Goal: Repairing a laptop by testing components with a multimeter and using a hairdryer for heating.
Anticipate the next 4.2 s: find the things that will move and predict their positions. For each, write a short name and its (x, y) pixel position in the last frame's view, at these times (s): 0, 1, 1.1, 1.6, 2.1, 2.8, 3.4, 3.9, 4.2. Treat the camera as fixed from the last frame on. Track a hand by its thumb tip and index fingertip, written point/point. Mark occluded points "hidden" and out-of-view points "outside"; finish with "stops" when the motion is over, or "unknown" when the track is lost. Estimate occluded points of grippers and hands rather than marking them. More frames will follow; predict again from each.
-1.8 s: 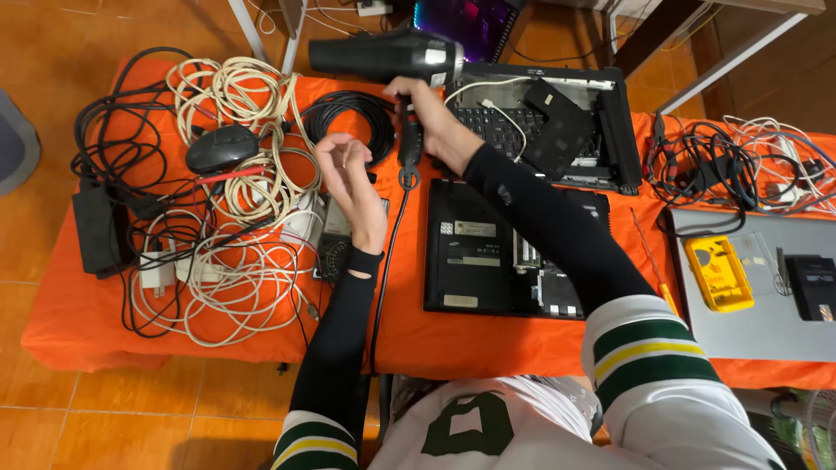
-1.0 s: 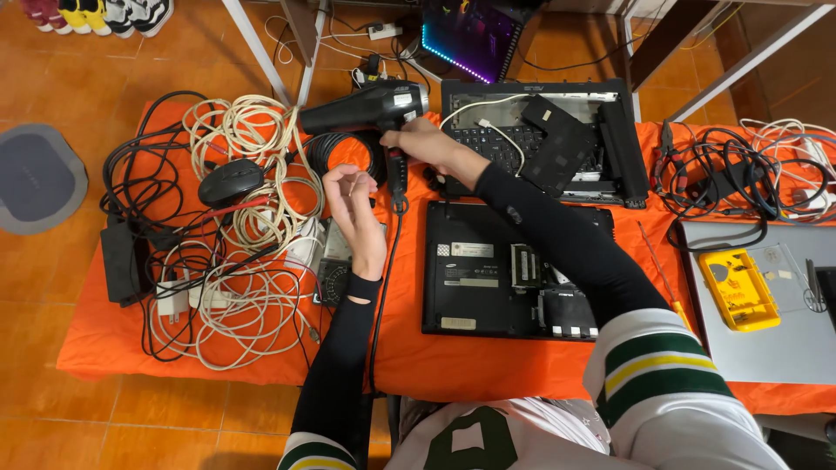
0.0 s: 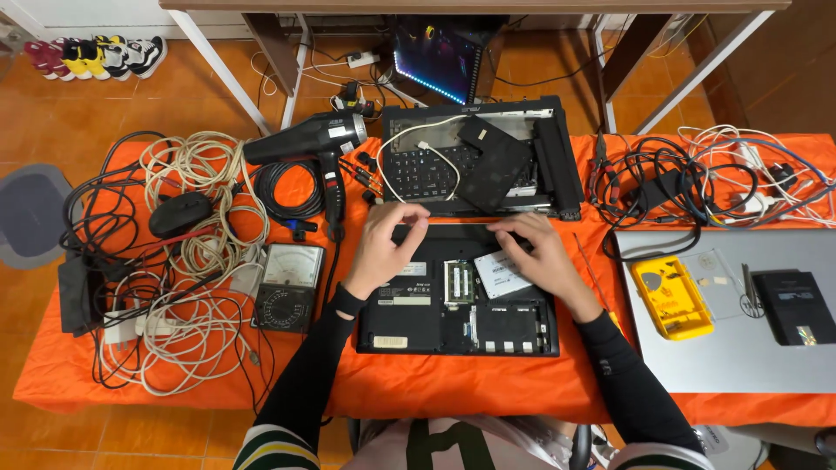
silver SSD in metal caddy: (503, 273) (503, 273) (503, 273) (503, 273) (503, 273) (499, 266) (493, 257) (468, 246) (452, 229)
left hand: (424, 223)/(423, 216) (421, 237)/(421, 231) (421, 237)/(421, 232) (422, 236)/(422, 232) (421, 237)/(421, 232) (421, 237)/(421, 233) (434, 243)/(435, 231) (450, 264)/(465, 256) (439, 260)/(442, 245)
right hand: (501, 236)/(495, 229) (495, 246)/(489, 238) (495, 247)/(489, 239) (495, 245)/(489, 239) (494, 246)/(488, 238) (505, 303)/(496, 249) (489, 286)/(498, 241) (469, 281)/(485, 226) (480, 259)/(485, 231)

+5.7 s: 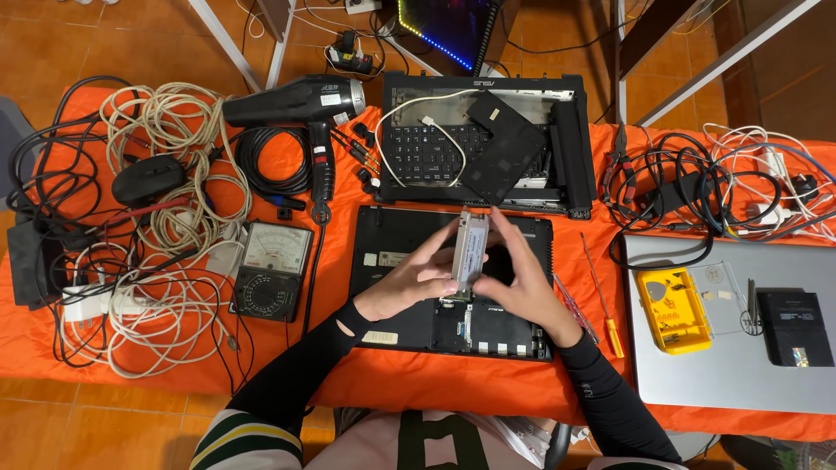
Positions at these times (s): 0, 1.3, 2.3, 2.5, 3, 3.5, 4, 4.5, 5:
silver SSD in metal caddy: (470, 251) (464, 254) (463, 244) (463, 244) (462, 242) (460, 241) (459, 236) (447, 241) (454, 246)
left hand: (453, 286)/(461, 217) (444, 252)/(459, 232) (439, 242)/(450, 239) (439, 242)/(450, 239) (437, 240)/(450, 236) (433, 235)/(446, 231) (441, 244)/(449, 218) (452, 269)/(448, 216) (442, 266)/(446, 223)
right hand: (470, 287)/(494, 209) (457, 296)/(489, 214) (463, 286)/(497, 213) (462, 285)/(496, 212) (462, 284)/(494, 213) (459, 285)/(504, 212) (469, 276)/(477, 250) (470, 284)/(463, 254) (464, 290)/(471, 244)

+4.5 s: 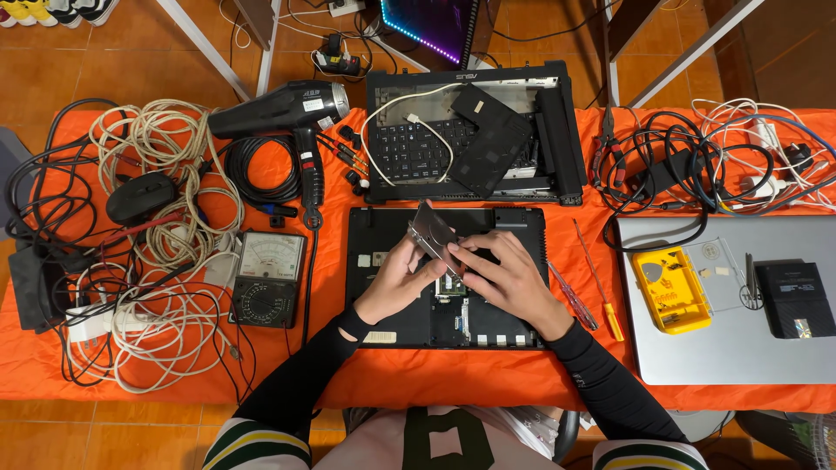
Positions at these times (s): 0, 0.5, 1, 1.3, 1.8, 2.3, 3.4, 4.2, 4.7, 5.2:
silver SSD in metal caddy: (436, 238) (444, 241) (451, 249) (452, 250) (454, 243) (447, 230) (438, 243) (443, 250) (444, 242) (452, 243)
left hand: (443, 265)/(437, 212) (433, 263)/(436, 220) (433, 265)/(443, 228) (434, 265)/(444, 232) (433, 255)/(452, 235) (425, 238)/(445, 224) (414, 242)/(445, 222) (452, 287)/(447, 220) (429, 242)/(438, 228) (433, 250)/(441, 240)
right hand: (463, 279)/(453, 249) (456, 285)/(459, 239) (457, 287)/(462, 229) (455, 290)/(463, 231) (461, 281)/(466, 225) (465, 266)/(471, 220) (457, 285)/(448, 263) (450, 307)/(451, 243) (465, 274)/(462, 245) (474, 258)/(480, 219)

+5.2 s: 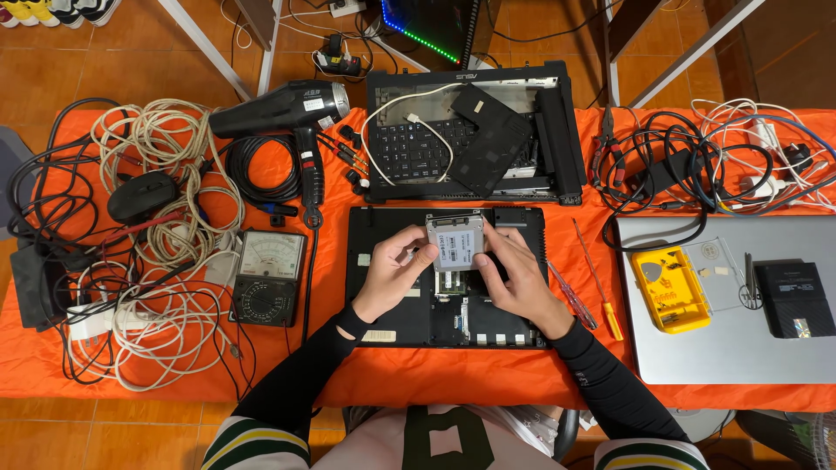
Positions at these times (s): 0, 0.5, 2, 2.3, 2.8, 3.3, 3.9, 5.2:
silver SSD in metal caddy: (455, 243) (456, 244) (453, 244) (453, 244) (451, 245) (452, 245) (455, 245) (492, 246)
left hand: (436, 250)/(444, 240) (438, 253)/(444, 240) (434, 249)/(442, 240) (433, 249)/(442, 242) (434, 248)/(441, 242) (435, 249)/(442, 242) (437, 251)/(444, 242) (480, 241)/(479, 206)
right hand: (476, 258)/(482, 219) (475, 257)/(482, 216) (472, 258)/(480, 219) (472, 257)/(479, 219) (471, 259)/(478, 220) (470, 259)/(478, 219) (474, 259)/(482, 215) (556, 190)/(552, 171)

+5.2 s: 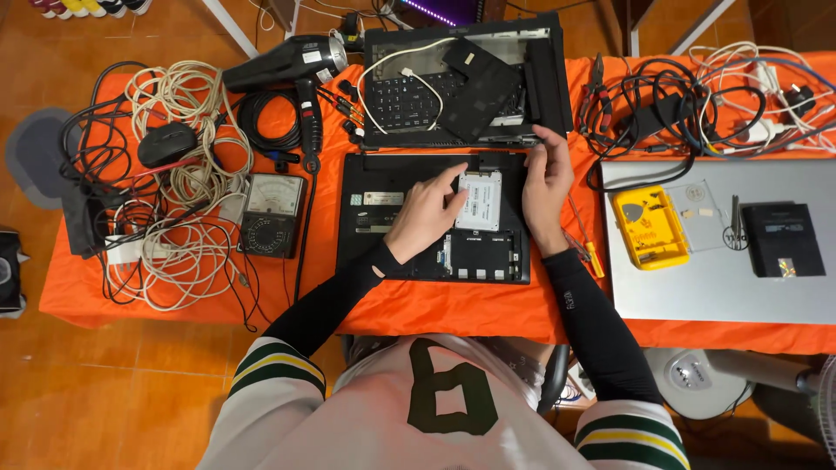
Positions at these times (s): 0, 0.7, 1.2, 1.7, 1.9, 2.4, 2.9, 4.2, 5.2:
left hand: (465, 193)/(465, 161) (379, 205)/(381, 186) (386, 208)/(390, 190) (392, 211)/(394, 197) (391, 211)/(395, 196) (393, 211)/(396, 198) (390, 207)/(385, 185) (168, 208)/(160, 194) (132, 182)/(136, 173)
right hand: (538, 145)/(534, 128) (530, 147)/(517, 136) (525, 148)/(512, 139) (522, 147)/(508, 140) (521, 147)/(507, 140) (517, 147)/(504, 140) (516, 147)/(502, 140) (509, 149)/(494, 146) (515, 151)/(499, 148)

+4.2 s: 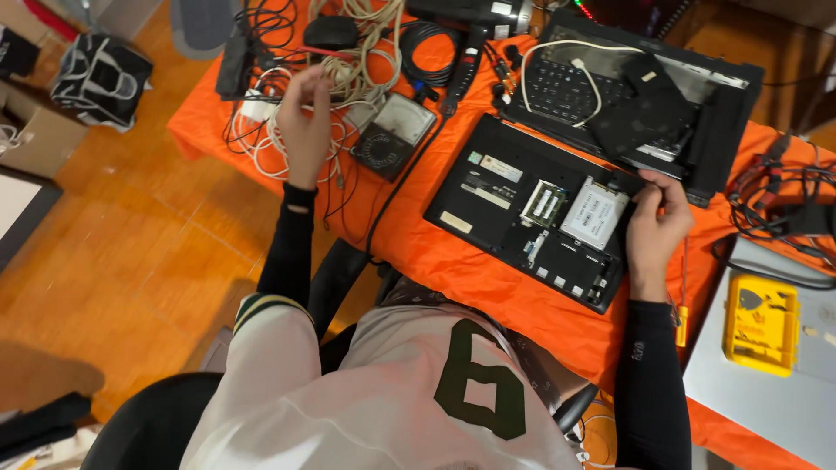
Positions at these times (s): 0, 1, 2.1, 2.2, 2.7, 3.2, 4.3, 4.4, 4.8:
red multimeter probe: (329, 54) hidden (338, 85) (336, 81) (420, 62) (590, 179) (685, 238) stops
black multimeter probe: hidden hidden hidden hidden hidden (592, 136) (584, 166) (591, 172) (599, 167)
left hand: (322, 85)/(322, 69) (282, 50)/(288, 43) (327, 105)/(329, 82) (329, 105)/(325, 84) (382, 60)/(393, 53) (555, 156)/(575, 147) (615, 170)/(655, 133) (620, 177)/(658, 141) (614, 174)/(621, 171)
right hand: (654, 184)/(640, 175) (658, 189)/(642, 179) (651, 199)/(639, 189) (652, 196)/(639, 185) (685, 192)/(678, 178) (587, 189)/(606, 176) (684, 218)/(696, 206) (682, 216)/(693, 200) (663, 214)/(653, 207)

